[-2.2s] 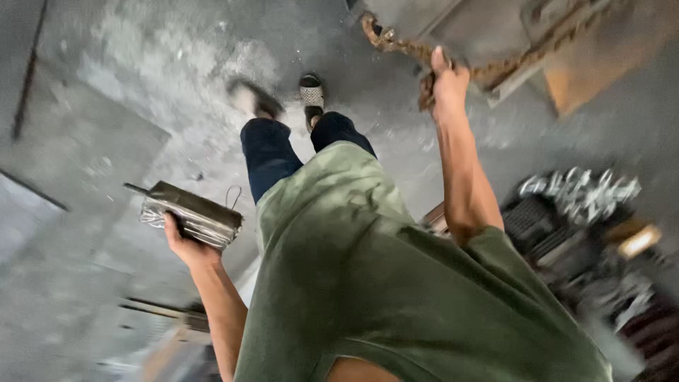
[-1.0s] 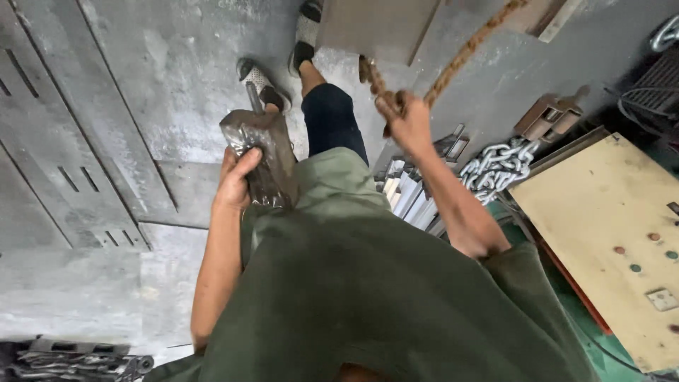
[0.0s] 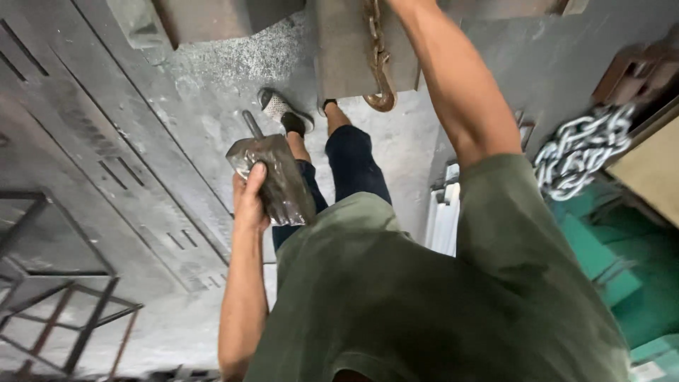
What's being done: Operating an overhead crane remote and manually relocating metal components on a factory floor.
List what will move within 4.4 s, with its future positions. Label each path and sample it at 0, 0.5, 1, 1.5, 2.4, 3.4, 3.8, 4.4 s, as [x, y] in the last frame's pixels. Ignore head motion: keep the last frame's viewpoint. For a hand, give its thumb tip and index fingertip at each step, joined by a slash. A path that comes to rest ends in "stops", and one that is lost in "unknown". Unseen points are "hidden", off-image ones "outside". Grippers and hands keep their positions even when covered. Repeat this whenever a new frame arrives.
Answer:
plastic-wrapped crane remote: [273, 178] [329, 161] [311, 167] [333, 240] outside outside outside outside
left hand: [263, 169]/[264, 152] [331, 142]/[329, 138] [295, 154]/[302, 150] [307, 233]/[317, 217] outside outside outside outside

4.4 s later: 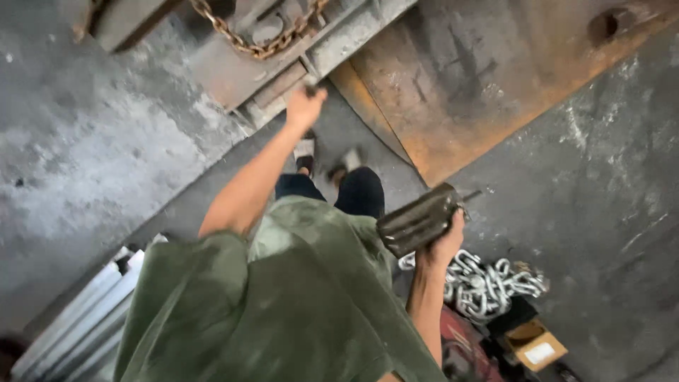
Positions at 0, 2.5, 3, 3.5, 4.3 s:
plastic-wrapped crane remote: [420, 220] [578, 73] [572, 75] [565, 59] [544, 40]
rusty chain with hook: [258, 50] hidden outside outside outside
right hand: [460, 212]/[447, 197] [639, 46]/[607, 55] [633, 49]/[602, 60] [625, 33]/[597, 40] [592, 24]/[569, 23]

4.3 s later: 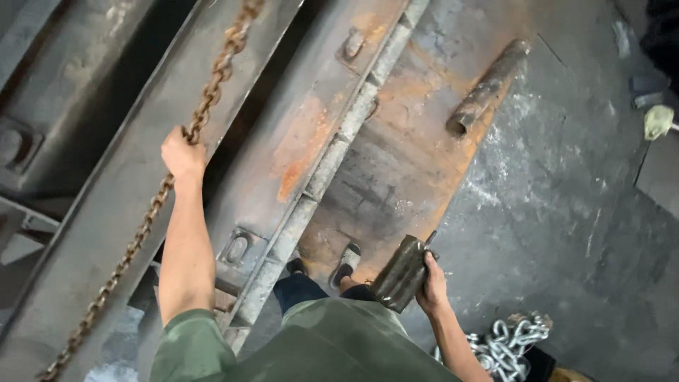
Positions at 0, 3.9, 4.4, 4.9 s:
plastic-wrapped crane remote: [403, 273] [427, 271] [422, 266] [421, 272]
rusty chain with hook: [178, 159] outside stops
right hand: [428, 254]/[414, 251] [454, 254]/[438, 248] [448, 248]/[433, 245] [449, 246]/[435, 245]

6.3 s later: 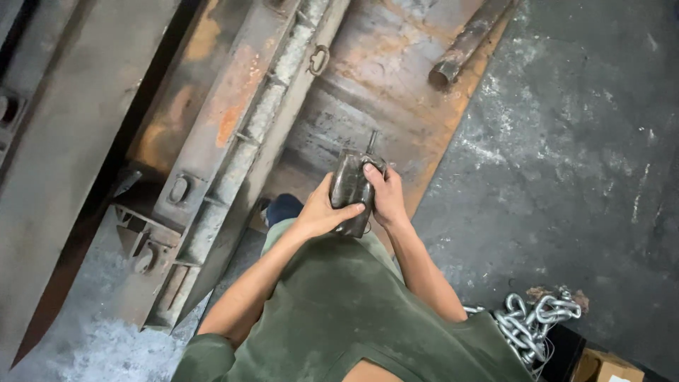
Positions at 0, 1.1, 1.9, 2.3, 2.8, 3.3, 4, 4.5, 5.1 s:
plastic-wrapped crane remote: [354, 193] [421, 65] outside outside outside outside outside outside outside
left hand: [361, 208]/[347, 177] [431, 72]/[412, 48] [477, 1]/outside outside outside outside outside outside outside
right hand: [368, 167]/[362, 163] [437, 45]/[427, 45] outside outside outside outside outside outside outside

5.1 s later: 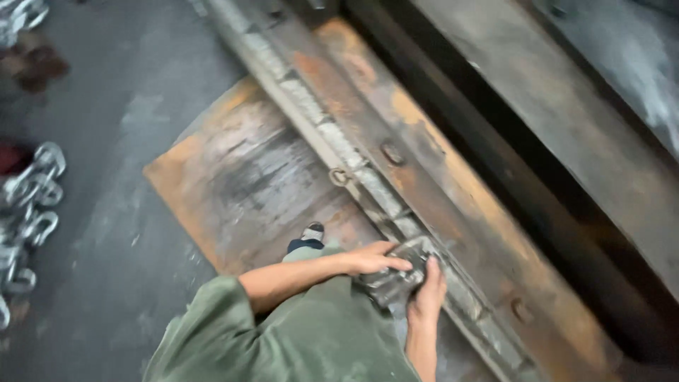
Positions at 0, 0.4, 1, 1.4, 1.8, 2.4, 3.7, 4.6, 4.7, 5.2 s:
plastic-wrapped crane remote: [396, 273] [392, 261] [402, 267] [398, 274] [387, 269] [383, 267] [385, 256] [382, 260] [381, 261] [380, 266]
left hand: [407, 264]/[410, 252] [397, 256]/[403, 248] [408, 262]/[410, 253] [400, 268]/[403, 261] [390, 264]/[394, 259] [383, 259]/[387, 255] [385, 248]/[390, 245] [381, 253]/[386, 251] stops
right hand: [434, 260]/[425, 253] [425, 248]/[419, 245] [431, 247]/[422, 243] [421, 250]/[411, 248] [410, 247]/[401, 243] [404, 247]/[397, 241] [407, 236]/[397, 233] [402, 240]/[391, 239] [402, 242]/[390, 242] [402, 245]/[391, 244]

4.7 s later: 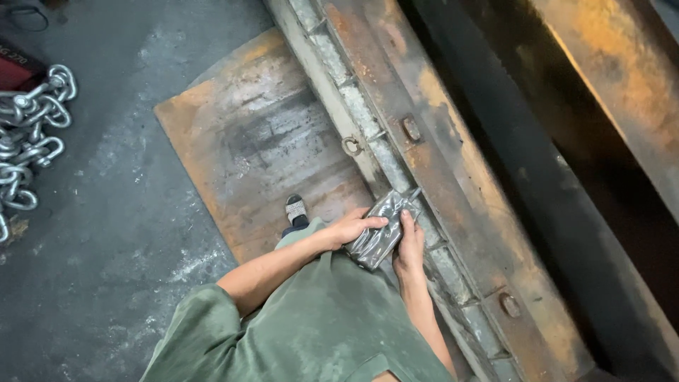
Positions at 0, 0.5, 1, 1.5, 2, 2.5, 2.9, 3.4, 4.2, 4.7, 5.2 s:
plastic-wrapped crane remote: [382, 229] [380, 233] [381, 228] [377, 224] [376, 224] [373, 222] [369, 220] [354, 205] [288, 152] [284, 103] [263, 38]
left hand: [384, 221]/[388, 222] [383, 224]/[386, 224] [383, 220]/[387, 221] [379, 216]/[383, 217] [378, 215]/[382, 216] [375, 213]/[380, 214] [370, 209]/[376, 209] [354, 193]/[360, 191] [284, 142]/[294, 146] [278, 87]/[288, 95] [255, 21]/[265, 30]
right hand: [406, 213]/[395, 212] [406, 217]/[394, 215] [405, 212]/[395, 209] [402, 208]/[392, 205] [400, 207]/[390, 204] [398, 204]/[388, 201] [392, 202]/[383, 197] [375, 185]/[369, 182] [302, 128]/[299, 131] [297, 77]/[292, 84] [283, 11]/[276, 26]

